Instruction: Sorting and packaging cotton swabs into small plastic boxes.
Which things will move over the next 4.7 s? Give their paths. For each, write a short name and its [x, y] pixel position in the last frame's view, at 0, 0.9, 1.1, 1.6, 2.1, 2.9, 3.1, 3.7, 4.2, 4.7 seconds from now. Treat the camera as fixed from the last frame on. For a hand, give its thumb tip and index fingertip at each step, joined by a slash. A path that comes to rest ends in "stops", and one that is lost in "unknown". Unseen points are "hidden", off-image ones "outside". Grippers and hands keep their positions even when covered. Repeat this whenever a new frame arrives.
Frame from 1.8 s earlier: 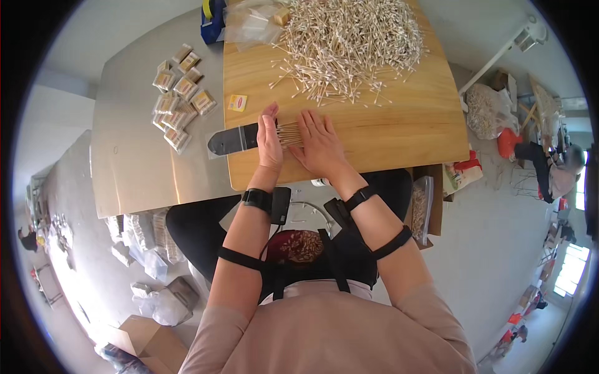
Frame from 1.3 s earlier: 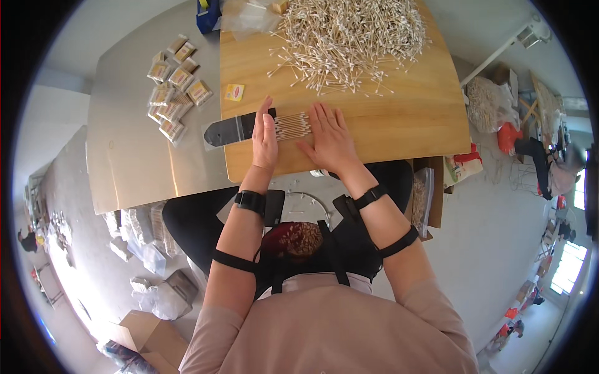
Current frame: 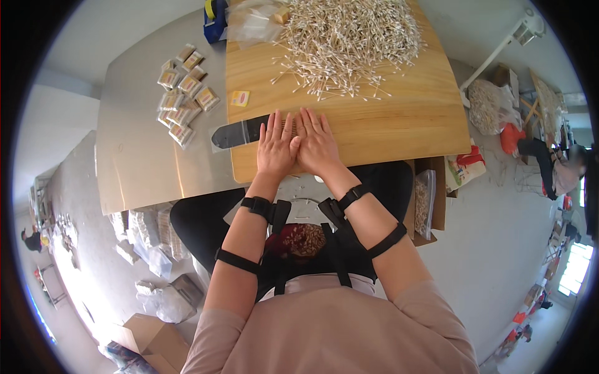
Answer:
right hand: [295, 139]/[299, 115] [318, 125]/[328, 104] [327, 120]/[342, 100] [337, 118]/[357, 96] [318, 139]/[312, 138] [317, 138]/[307, 134] [317, 138]/[306, 131] [312, 137]/[304, 128] stops

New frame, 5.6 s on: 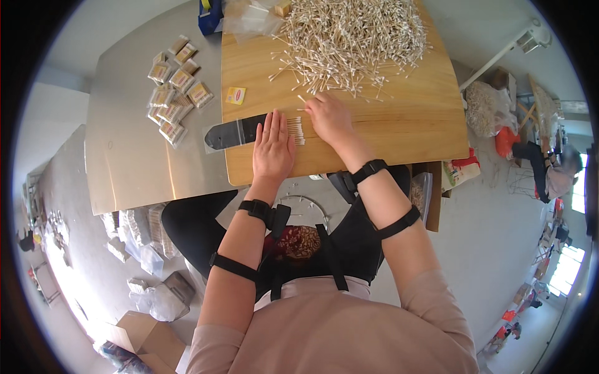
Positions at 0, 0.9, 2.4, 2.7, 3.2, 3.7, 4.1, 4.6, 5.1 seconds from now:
right hand: [310, 109]/[312, 109] [307, 116]/[303, 115] [314, 137]/[308, 137] [313, 136]/[307, 137] [314, 137]/[305, 133] [314, 136]/[304, 129] [312, 136]/[302, 127] stops

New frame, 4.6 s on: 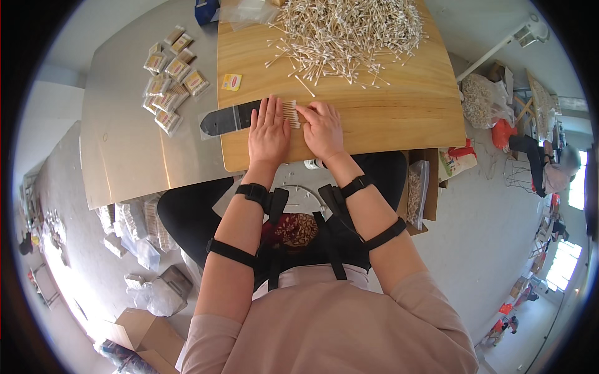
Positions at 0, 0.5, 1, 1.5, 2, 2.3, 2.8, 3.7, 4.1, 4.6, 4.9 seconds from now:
single wooden cotton swab: hidden hidden [288, 102] [287, 94] [295, 85] stops
right hand: [307, 121]/[298, 109] [306, 121]/[298, 109] [306, 113]/[298, 104] [300, 109]/[295, 103] [293, 130]/[294, 105] stops

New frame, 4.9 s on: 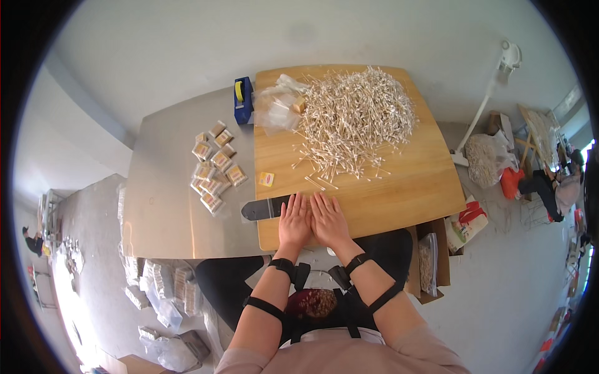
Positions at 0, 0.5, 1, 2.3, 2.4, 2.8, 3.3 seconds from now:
right hand: [312, 216]/[313, 197] [325, 211]/[321, 204] unknown

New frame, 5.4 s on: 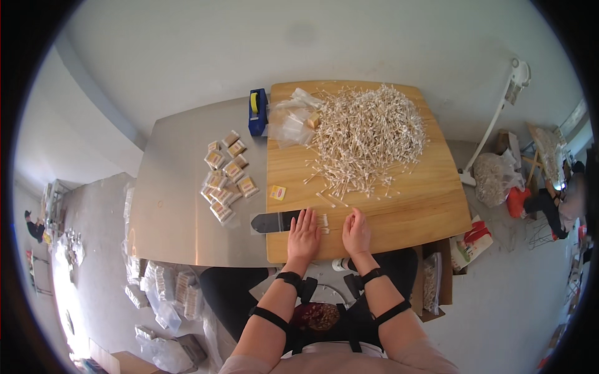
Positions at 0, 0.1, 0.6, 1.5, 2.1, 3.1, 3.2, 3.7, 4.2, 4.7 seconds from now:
right hand: [347, 218]/[352, 208] [345, 220]/[351, 209] [348, 218]/[355, 208] [342, 219]/[345, 222] [341, 227]/[339, 225] [335, 234]/[329, 230] stops

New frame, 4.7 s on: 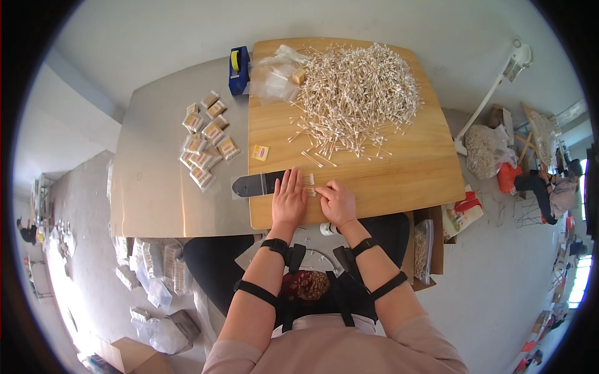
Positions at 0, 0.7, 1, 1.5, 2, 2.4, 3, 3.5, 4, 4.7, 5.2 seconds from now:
right hand: [323, 195]/[317, 190] [323, 188]/[325, 189] [324, 189]/[326, 190] [325, 191]/[325, 188] [332, 185]/[337, 172] [328, 188]/[329, 177] [334, 185]/[338, 167] [324, 191]/[319, 189] [321, 195]/[317, 196] [322, 194]/[317, 193] [325, 189]/[327, 187]

